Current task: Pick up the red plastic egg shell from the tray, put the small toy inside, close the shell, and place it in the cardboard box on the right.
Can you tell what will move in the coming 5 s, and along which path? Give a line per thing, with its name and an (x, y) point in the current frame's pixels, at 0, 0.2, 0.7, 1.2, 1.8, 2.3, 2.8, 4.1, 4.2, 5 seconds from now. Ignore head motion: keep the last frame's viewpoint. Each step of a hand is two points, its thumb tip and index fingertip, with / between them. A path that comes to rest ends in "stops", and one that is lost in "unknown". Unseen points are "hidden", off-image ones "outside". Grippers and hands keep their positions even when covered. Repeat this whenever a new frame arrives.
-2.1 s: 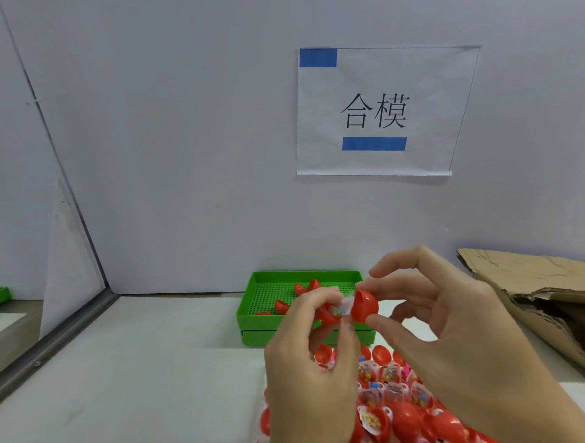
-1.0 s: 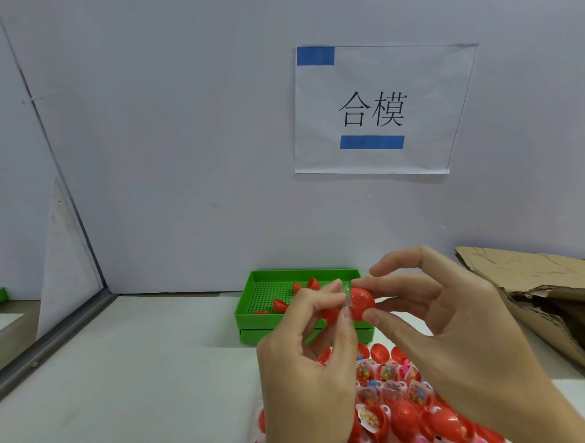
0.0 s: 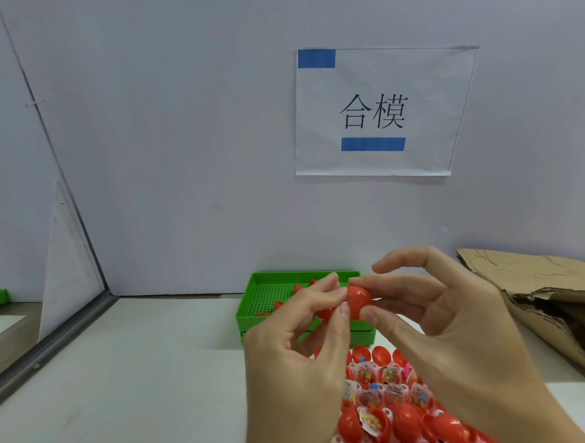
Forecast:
red plastic egg shell: (348, 304) (350, 304) (351, 304) (353, 302) (345, 304) (347, 309) (345, 309) (336, 322) (336, 319) (342, 299)
left hand: (355, 315)/(363, 297) (355, 310)/(368, 300) (374, 327)/(366, 284) (372, 321)/(359, 274) (363, 335)/(353, 286) (356, 335)/(352, 288) (360, 337)/(351, 291) (339, 340)/(353, 308) (337, 335)/(353, 303) (375, 335)/(340, 270)
right hand: (363, 318)/(369, 275) (364, 319)/(373, 274) (368, 319)/(372, 272) (380, 317)/(379, 272) (360, 327)/(350, 291) (363, 333)/(359, 303) (358, 331)/(354, 302) (347, 330)/(341, 312) (349, 322)/(342, 304) (365, 322)/(346, 276)

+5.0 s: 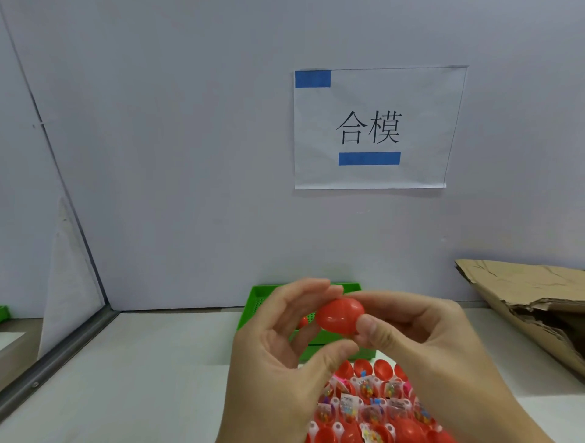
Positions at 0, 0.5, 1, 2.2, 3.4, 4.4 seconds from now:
red plastic egg shell: (340, 315) (332, 314) (333, 321) (329, 317) (340, 343) (343, 357)
left hand: (374, 350)/(338, 286) (350, 332)/(338, 292) (355, 329)/(336, 295) (346, 329)/(336, 301) (357, 345)/(353, 301) (335, 338)/(334, 291)
right hand: (363, 337)/(344, 292) (344, 341)/(336, 294) (336, 334)/(323, 308) (359, 306)/(342, 294) (357, 347)/(349, 314) (353, 342)/(335, 308)

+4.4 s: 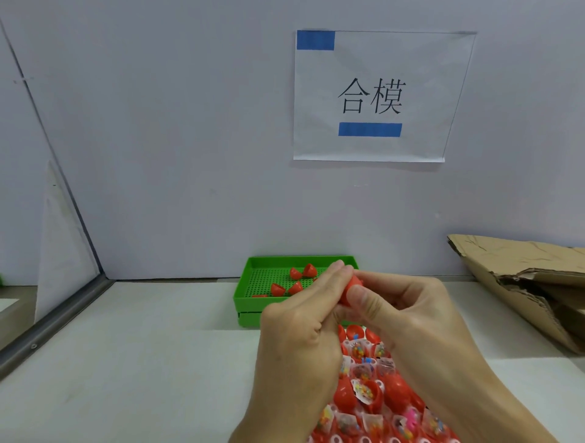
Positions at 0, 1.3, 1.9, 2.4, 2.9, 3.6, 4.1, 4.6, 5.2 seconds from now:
red plastic egg shell: (351, 290) (351, 268) (492, 226) outside hidden hidden hidden hidden hidden
red plastic egg shell: (318, 342) (318, 342) (318, 342) (318, 342) (318, 342) (318, 342) (316, 338) (311, 309) (311, 293)
small toy in clear packet: (317, 351) (317, 351) (317, 351) (317, 351) (317, 351) (317, 351) (317, 351) (307, 315) (300, 296)
left hand: (333, 297)/(334, 252) (348, 277)/(352, 253) (325, 280)/(331, 252) (285, 299)/(299, 301) (296, 327)/(306, 326) (287, 313)/(298, 306) (290, 318)/(301, 314) (321, 346)/(295, 288) (321, 297)/(310, 292)
right hand: (353, 295)/(335, 266) (344, 290)/(345, 269) (481, 234)/(461, 238) (412, 307)/(397, 311) (351, 302)/(336, 307) (318, 316)/(306, 314) (318, 316)/(309, 323) (324, 292)/(311, 302) (324, 278)/(314, 287)

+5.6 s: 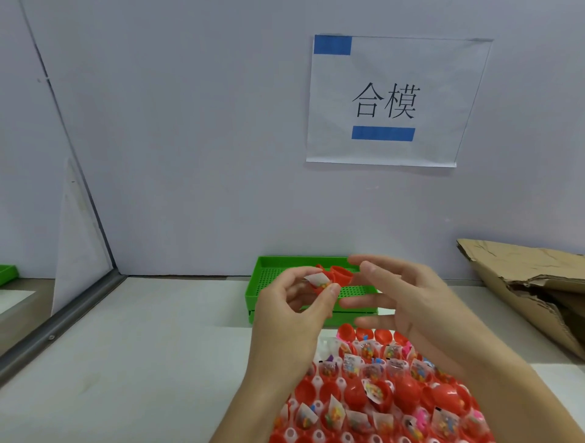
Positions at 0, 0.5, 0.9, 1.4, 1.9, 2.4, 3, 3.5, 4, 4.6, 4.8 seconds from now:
red plastic egg shell: (331, 279) (382, 284) (378, 296) (372, 298) (368, 293) (366, 289) (376, 284) (379, 299) (384, 302) (380, 297) (378, 295)
small toy in clear packet: (318, 279) (359, 277) (365, 287) (373, 287) (366, 286) (367, 282) (363, 276) (375, 288) (373, 290) (365, 288) (363, 287)
left hand: (337, 283)/(330, 274) (377, 286)/(375, 282) (385, 298)/(371, 288) (386, 305)/(384, 291) (385, 294)/(383, 283) (384, 290)/(387, 272) (375, 289)/(369, 269) (387, 298)/(395, 291) (382, 301)/(395, 278) (382, 297)/(384, 281) (377, 293)/(383, 279)
right hand: (359, 271)/(345, 260) (392, 298)/(371, 264) (388, 299)/(371, 263) (366, 285)/(365, 271) (366, 281)/(361, 284) (367, 278)/(355, 277) (401, 258)/(385, 249) (370, 294)/(360, 269) (371, 290)/(362, 276) (369, 277)/(360, 281) (368, 275)/(359, 272)

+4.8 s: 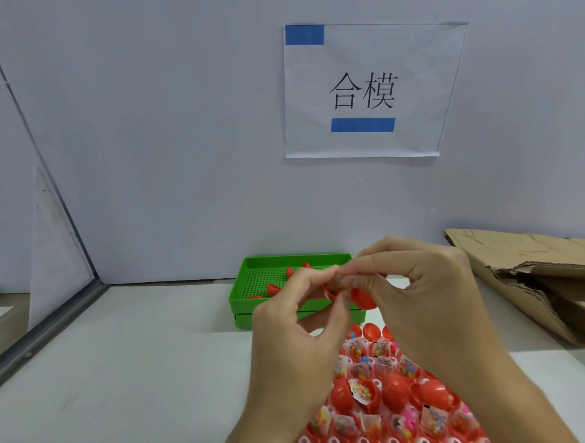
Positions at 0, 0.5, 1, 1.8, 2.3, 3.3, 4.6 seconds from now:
red plastic egg shell: (351, 295) (348, 288) (342, 275) (340, 279) (342, 278) (345, 283) (332, 281)
small toy in clear packet: (334, 287) (334, 282) (325, 275) hidden hidden hidden hidden
left hand: (354, 292)/(358, 277) (348, 285)/(352, 271) (338, 287)/(337, 265) (344, 290)/(352, 272) (347, 289)/(353, 268) (367, 304)/(357, 267) (347, 302)/(342, 271)
right hand: (345, 272)/(333, 271) (348, 266)/(341, 239) (370, 294)/(351, 259) (337, 292)/(327, 247) (353, 293)/(344, 263) (356, 296)/(345, 267) (355, 267)/(334, 277)

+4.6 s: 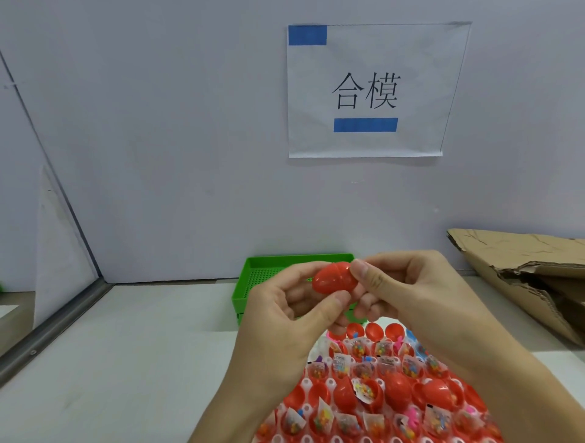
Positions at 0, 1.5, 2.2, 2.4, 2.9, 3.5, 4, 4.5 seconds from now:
red plastic egg shell: (335, 279) (328, 271) (324, 277) (324, 282) (332, 279) (324, 274) (330, 264) (331, 266)
left hand: (350, 300)/(345, 269) (345, 285)/(347, 260) (340, 291)/(345, 277) (332, 289)/(344, 287) (350, 292)/(347, 274) (339, 273)/(338, 264) (334, 276)/(334, 246) (336, 282)/(339, 250)
right hand: (358, 265)/(337, 275) (352, 277)/(338, 254) (344, 284)/(331, 262) (339, 290)/(326, 270) (349, 266)/(335, 275) (348, 254)/(333, 267) (343, 280)/(335, 248) (345, 285)/(335, 251)

